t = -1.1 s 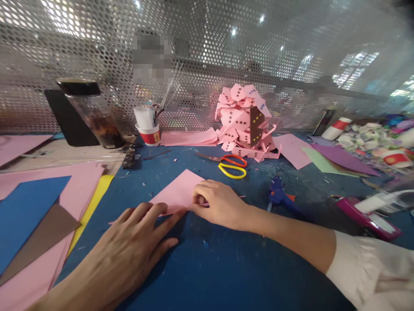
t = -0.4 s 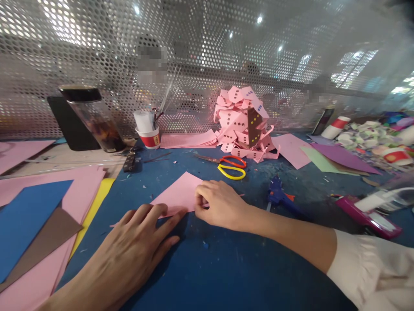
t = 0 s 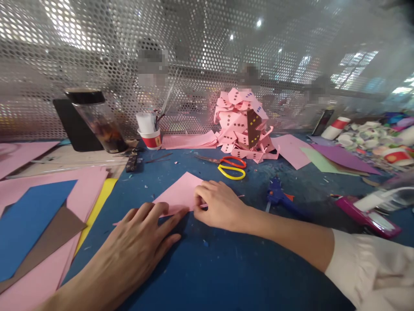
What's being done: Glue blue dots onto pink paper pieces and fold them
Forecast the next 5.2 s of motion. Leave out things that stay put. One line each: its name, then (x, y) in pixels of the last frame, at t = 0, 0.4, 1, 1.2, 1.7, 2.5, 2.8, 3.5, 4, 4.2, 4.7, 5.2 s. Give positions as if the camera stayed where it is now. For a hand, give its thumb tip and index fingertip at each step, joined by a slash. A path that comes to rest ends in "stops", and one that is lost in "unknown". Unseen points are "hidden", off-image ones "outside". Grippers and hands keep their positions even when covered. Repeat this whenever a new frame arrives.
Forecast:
left hand: (175, 234)/(185, 215) (176, 233)/(186, 213) (173, 237)/(184, 213) (173, 237)/(184, 212) (172, 239)/(182, 214) (165, 238)/(171, 218) (163, 238)/(169, 218) unknown
right hand: (198, 207)/(200, 204) (199, 206)/(200, 203) (209, 204)/(210, 203) (214, 203)/(215, 202) (223, 199)/(224, 200) (233, 197)/(233, 199) (236, 195)/(237, 197) (242, 193)/(243, 196) (208, 202)/(206, 204) stops

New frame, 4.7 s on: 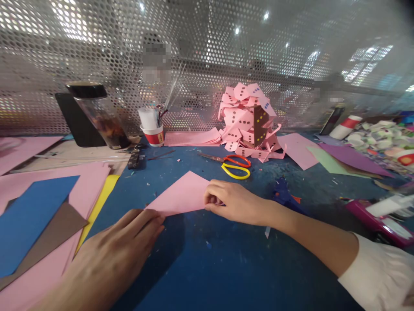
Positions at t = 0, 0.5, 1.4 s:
left hand: (159, 233)/(166, 225) (165, 214)/(161, 215) (157, 213)/(159, 215)

